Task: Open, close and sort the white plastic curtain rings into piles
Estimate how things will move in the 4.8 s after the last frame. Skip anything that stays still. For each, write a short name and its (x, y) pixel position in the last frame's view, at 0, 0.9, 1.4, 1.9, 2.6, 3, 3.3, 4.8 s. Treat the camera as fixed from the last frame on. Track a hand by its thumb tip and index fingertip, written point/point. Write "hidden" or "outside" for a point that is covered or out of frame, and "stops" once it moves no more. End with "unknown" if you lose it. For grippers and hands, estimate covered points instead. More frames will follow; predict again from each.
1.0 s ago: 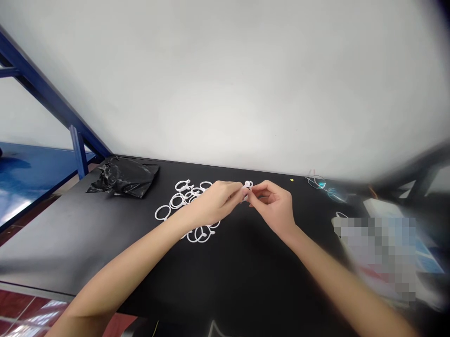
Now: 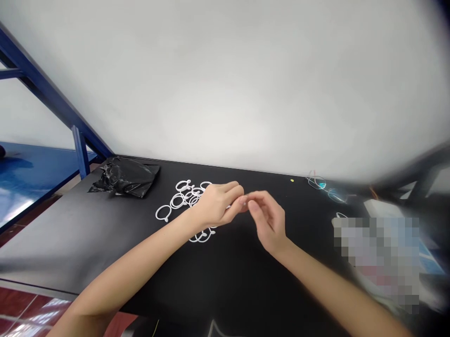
pile of white curtain rings: (190, 206) (200, 212) (204, 216) (231, 223) (231, 218) (235, 217) (234, 216) (239, 218)
left hand: (242, 196)/(236, 206) (192, 187)/(193, 177) (212, 201)/(215, 184) (242, 209)/(242, 195) (228, 236)/(229, 200) (224, 220)/(224, 198) (197, 226)/(210, 206) (215, 214)/(218, 216)
right hand: (248, 204)/(245, 202) (242, 201)/(253, 222) (256, 220)/(242, 225) (281, 203)/(269, 204) (236, 230)/(236, 207) (249, 223)/(248, 206) (255, 216)/(253, 206) (265, 209)/(265, 205)

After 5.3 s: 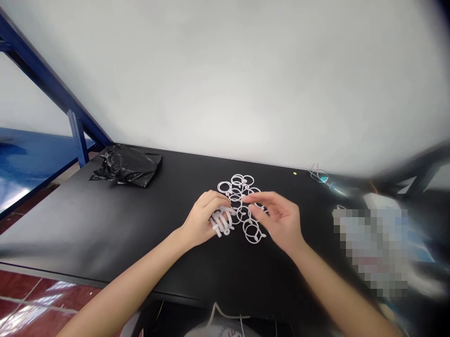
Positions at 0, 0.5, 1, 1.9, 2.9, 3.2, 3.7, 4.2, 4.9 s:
bunch of white curtain rings: (222, 220) (215, 219) (217, 215) (227, 231) (236, 233) (246, 229) (242, 236) (244, 235) (241, 241)
left hand: (228, 213)/(232, 209) (231, 205)/(238, 204) (233, 206)/(234, 209) (241, 220)/(243, 195) (253, 219)/(266, 210) (252, 228)/(259, 212) (253, 240)/(261, 224) (241, 233)/(254, 219) (239, 240)/(253, 224)
right hand: (251, 204)/(249, 198) (259, 198)/(259, 199) (261, 200)/(265, 200) (246, 224)/(248, 215) (227, 255)/(240, 232) (239, 251)/(243, 238) (239, 238)/(240, 252) (231, 243)/(238, 255) (241, 229)/(234, 258)

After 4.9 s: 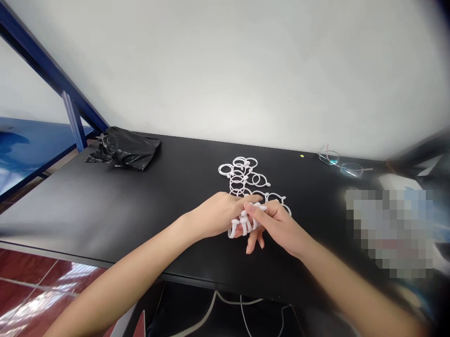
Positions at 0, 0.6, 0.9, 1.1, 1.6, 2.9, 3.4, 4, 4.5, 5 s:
bunch of white curtain rings: (245, 219) (248, 209) (248, 213) (246, 212) (244, 214) (242, 219) (247, 210) (251, 205) (255, 205) (251, 205)
left hand: (243, 220)/(258, 203) (246, 209)/(253, 201) (245, 214)/(257, 206) (245, 212)/(256, 210) (246, 218)/(255, 210) (246, 214)/(248, 212) (248, 213)/(259, 200) (237, 200)/(234, 209) (247, 204)/(236, 217) (251, 207)/(256, 186)
right hand: (246, 203)/(238, 235) (242, 220)/(247, 226) (247, 219)/(246, 236) (248, 213)/(242, 238) (246, 219)/(245, 251) (248, 218)/(263, 252) (239, 226)/(245, 226) (247, 209)/(243, 227) (254, 209)/(249, 230) (237, 224)/(239, 220)

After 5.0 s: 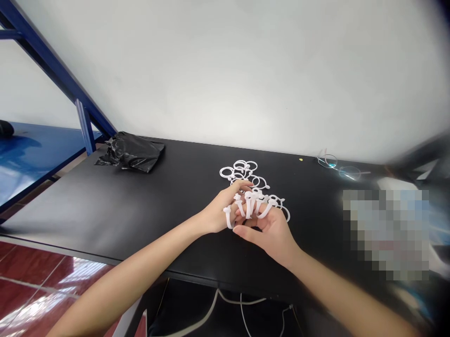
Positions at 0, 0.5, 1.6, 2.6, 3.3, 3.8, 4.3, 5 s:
bunch of white curtain rings: (250, 206) (248, 205) (254, 203) (190, 171) (186, 174) stops
left hand: (250, 207)/(255, 188) (240, 210)/(251, 185) (250, 201)/(253, 209) (188, 174)/(191, 163) (235, 175)/(233, 168) (235, 175)/(235, 169) (232, 177)/(234, 176) (241, 182)/(240, 178)
right hand: (236, 223)/(238, 219) (229, 224)/(233, 221) (247, 208)/(247, 225) (270, 180)/(267, 181) (249, 175)/(243, 168) (254, 175)/(251, 172) (266, 176)/(262, 172) (264, 183)/(266, 177)

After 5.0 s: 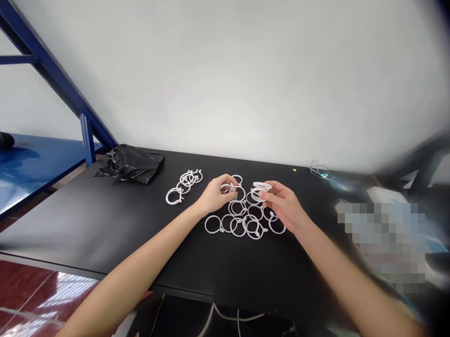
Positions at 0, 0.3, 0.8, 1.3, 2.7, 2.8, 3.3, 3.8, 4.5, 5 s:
bunch of white curtain rings: (228, 188) (230, 188) (230, 188) (234, 189) (239, 191) (240, 192) (225, 180) (231, 189) (245, 190) (262, 215)
left hand: (238, 192)/(237, 188) (235, 192)/(235, 181) (231, 189)/(242, 183) (232, 189)/(240, 182) (253, 196)/(250, 184) (252, 197)/(249, 182) (228, 169)/(234, 165) (235, 172)/(242, 172) (259, 201)/(266, 216) (278, 240)/(283, 254)
right hand: (259, 193)/(261, 187) (256, 192)/(258, 190) (257, 194)/(257, 188) (252, 205)/(250, 199) (254, 200)/(251, 193) (255, 198)/(252, 190) (240, 187)/(239, 185) (257, 193)/(252, 195) (256, 199)/(252, 188) (250, 212)/(244, 207)

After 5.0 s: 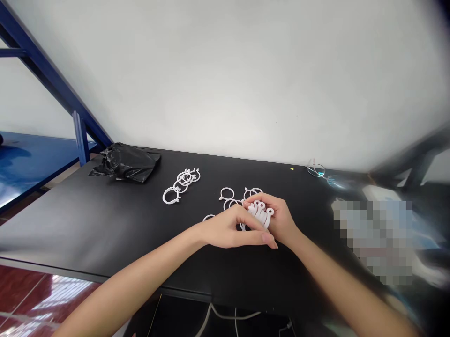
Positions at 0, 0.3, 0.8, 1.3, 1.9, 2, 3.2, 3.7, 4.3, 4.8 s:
bunch of white curtain rings: (260, 214) (259, 229) (255, 221) (254, 219) (263, 213) (263, 214) (244, 216) (242, 215) (236, 217) (244, 209)
left hand: (276, 240)/(281, 254) (271, 232)/(286, 239) (265, 240)/(280, 239) (268, 237)/(280, 238) (247, 195)/(245, 199) (244, 197)/(240, 204) (246, 224)/(255, 223) (247, 222)/(250, 223) (252, 225)/(248, 226) (255, 208)/(251, 211)
right hand: (248, 212)/(242, 206) (249, 220)/(240, 199) (245, 223)/(248, 227) (245, 219)/(237, 213) (258, 207)/(246, 197) (259, 208)/(245, 196) (258, 207)/(251, 199) (258, 210)/(249, 200) (250, 217)/(246, 202) (234, 232)/(240, 217)

